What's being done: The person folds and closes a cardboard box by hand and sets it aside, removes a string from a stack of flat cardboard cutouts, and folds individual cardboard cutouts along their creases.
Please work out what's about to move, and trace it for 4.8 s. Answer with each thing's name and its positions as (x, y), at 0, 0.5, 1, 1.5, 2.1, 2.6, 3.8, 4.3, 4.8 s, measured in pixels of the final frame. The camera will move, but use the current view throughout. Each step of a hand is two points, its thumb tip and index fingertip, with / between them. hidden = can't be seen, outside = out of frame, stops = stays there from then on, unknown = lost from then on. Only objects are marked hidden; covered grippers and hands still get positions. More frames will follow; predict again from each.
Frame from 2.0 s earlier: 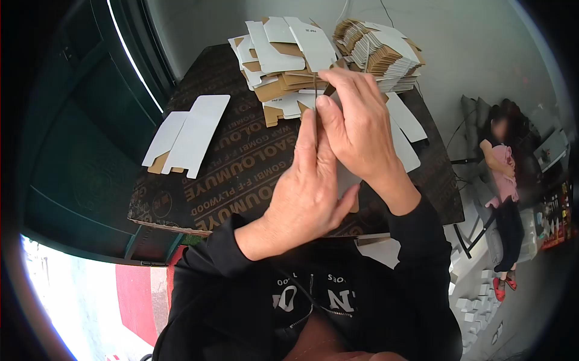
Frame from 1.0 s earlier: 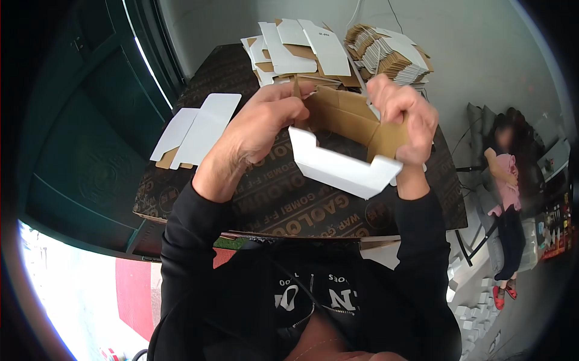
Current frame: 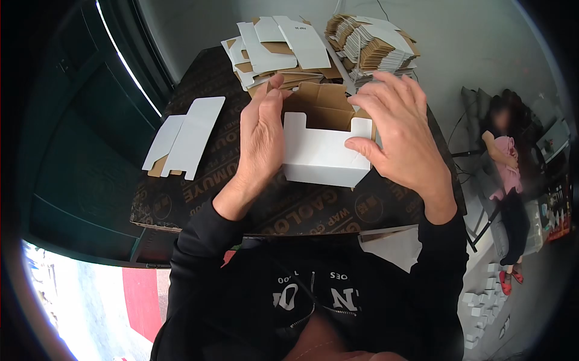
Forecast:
white cardboard box: (326, 140) (322, 143) (325, 137) (316, 137) (315, 138) (316, 137) (314, 139) (321, 147) (300, 120)
left hand: (274, 90)/(288, 81) (289, 112)/(291, 106) (294, 133)/(280, 106) (293, 144)/(285, 107) (289, 147)/(288, 117) (294, 143)/(296, 119) (307, 157)/(286, 105) (311, 171)/(298, 108) (273, 112)/(273, 103)
right hand: (355, 139)/(360, 108) (340, 133)/(339, 107) (348, 120)/(347, 94) (339, 121)/(333, 107) (322, 106)/(332, 105) (329, 105)/(339, 104) (324, 125)/(319, 113) (321, 140)/(318, 122) (352, 104)/(333, 86)

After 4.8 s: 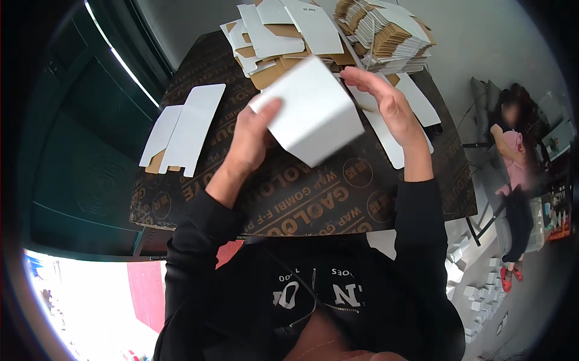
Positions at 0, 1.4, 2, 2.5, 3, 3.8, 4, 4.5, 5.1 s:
white cardboard box: (309, 111) (326, 136) (333, 140) (333, 139) (319, 124) (314, 124) (315, 125) (316, 131) (316, 134)
left hand: (280, 103)/(279, 92) (305, 170)/(286, 95) (308, 181)/(296, 100) (309, 178)/(297, 100) (290, 160)/(278, 91) (301, 159)/(291, 106) (301, 159)/(291, 107) (301, 159)/(295, 103) (302, 162)/(298, 103)
right hand: (373, 98)/(349, 74) (340, 130)/(337, 135) (353, 143)/(343, 147) (344, 150)/(332, 151) (365, 116)/(377, 127) (333, 115)/(338, 105) (349, 96)/(345, 101) (330, 127)/(335, 98) (328, 142)/(322, 118)

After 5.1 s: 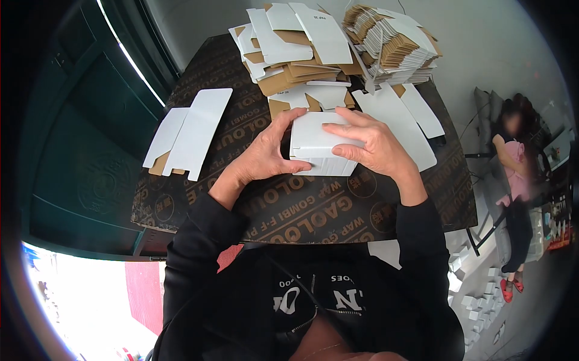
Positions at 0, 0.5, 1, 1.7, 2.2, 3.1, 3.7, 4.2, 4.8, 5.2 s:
white cardboard box: (323, 143) (322, 144) (321, 145) (319, 145) (320, 145) (524, 251) hidden hidden hidden hidden
loose pile of flat cardboard cutouts: (292, 45) (292, 45) (292, 45) (292, 45) (292, 45) (292, 45) (292, 45) (292, 45) (278, 45) (272, 39)
flat white cardboard cutout: (325, 35) (325, 35) (325, 35) (325, 35) (325, 35) (325, 35) (325, 35) (325, 35) (298, 43) (279, 46)
left hand: (308, 170)/(305, 112) (306, 172)/(305, 113) (307, 169)/(304, 114) (307, 154)/(310, 125) (300, 147)/(313, 126) (287, 132)/(294, 125) (302, 142)/(306, 131) (261, 61)/(242, 64) (244, 40)/(252, 52) (229, 26)/(236, 37)
right hand: (335, 152)/(329, 127) (332, 153)/(326, 129) (330, 153)/(323, 130) (327, 154)/(321, 132) (328, 165)/(326, 125) (521, 276)/(523, 262) (525, 236)/(529, 221) (372, 79)/(374, 58) (304, 55)/(316, 44) (279, 52)/(298, 41)

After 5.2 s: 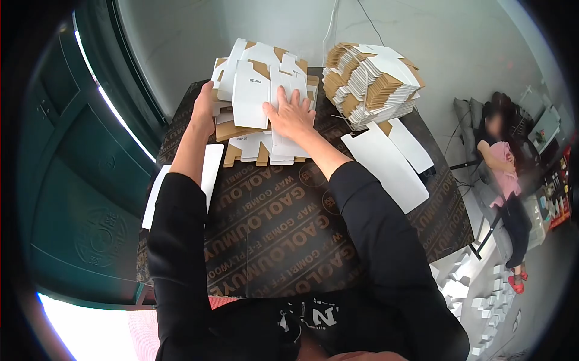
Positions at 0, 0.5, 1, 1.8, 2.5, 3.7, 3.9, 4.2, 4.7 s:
white binding string: (379, 97) (379, 97) (379, 97) (379, 97) (379, 97) (400, 87) stops
flat white cardboard cutout: (267, 101) (300, 104) (336, 146) stops
left hand: (215, 80)/(221, 88) (283, 82)/(261, 64) (356, 77)/(371, 60) (373, 72)/(378, 62) (381, 86)/(380, 69) (381, 94)/(383, 72) (378, 94)/(384, 71) stops
right hand: (267, 105)/(284, 90) (350, 102)/(349, 107) (421, 87)/(414, 81) (396, 70)/(395, 70) (421, 72)/(422, 73) (411, 89)/(415, 85) stops

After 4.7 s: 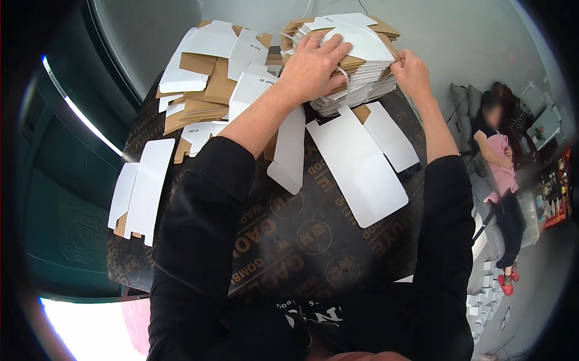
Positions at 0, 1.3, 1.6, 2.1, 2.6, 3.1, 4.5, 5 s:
bundled stack of flat cardboard cutouts: (346, 61) (338, 59) (330, 59) (328, 57) (327, 58) (325, 59) (297, 53) (304, 61)
white binding string: (371, 61) (327, 19) (324, 18) (319, 19) (319, 20) (331, 19) (258, 27) (288, 27)
left hand: (342, 74)/(348, 46) (329, 87)/(338, 55) (327, 86)/(335, 55) (324, 87)/(334, 56) (325, 85)/(334, 55) (327, 74)/(331, 55) (272, 109)/(273, 78) (264, 126)/(273, 91)
right hand: (397, 64)/(398, 61) (352, 16)/(353, 16) (353, 11)/(353, 10) (348, 14)/(345, 12) (359, 19)/(354, 17) (358, 19)/(356, 18) (280, 20)/(283, 22) (307, 21)/(316, 24)

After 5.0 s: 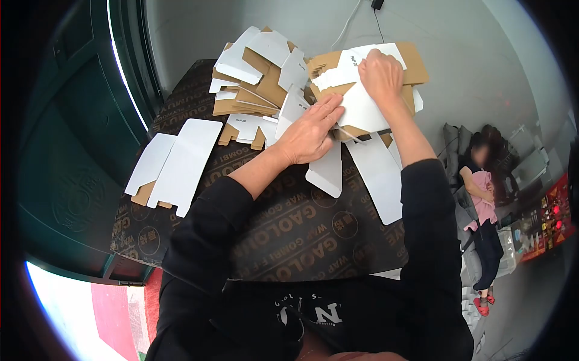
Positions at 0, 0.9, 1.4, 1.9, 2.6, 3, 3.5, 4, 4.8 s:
bundled stack of flat cardboard cutouts: (365, 90) (398, 145) (401, 146) (404, 148) (371, 105) (370, 98) (367, 91) (353, 100) (355, 102)
white binding string: (362, 63) (430, 126) (430, 135) (456, 136) (425, 131) (359, 173) (389, 131) (425, 138) (431, 148)
left hand: (327, 129)/(343, 105) (385, 152)/(392, 114) (388, 158)/(392, 117) (390, 153)/(388, 105) (358, 93)/(328, 95) (362, 78)/(335, 95) (353, 67)/(327, 80) (342, 72)/(320, 78) (321, 138)/(313, 128)
right hand: (368, 61)/(374, 65) (444, 146)/(447, 147) (428, 158)/(433, 160) (459, 153)/(459, 157) (430, 138)/(425, 141) (418, 164)/(423, 173) (435, 176)/(434, 181) (428, 172)/(427, 176) (322, 205)/(330, 175)

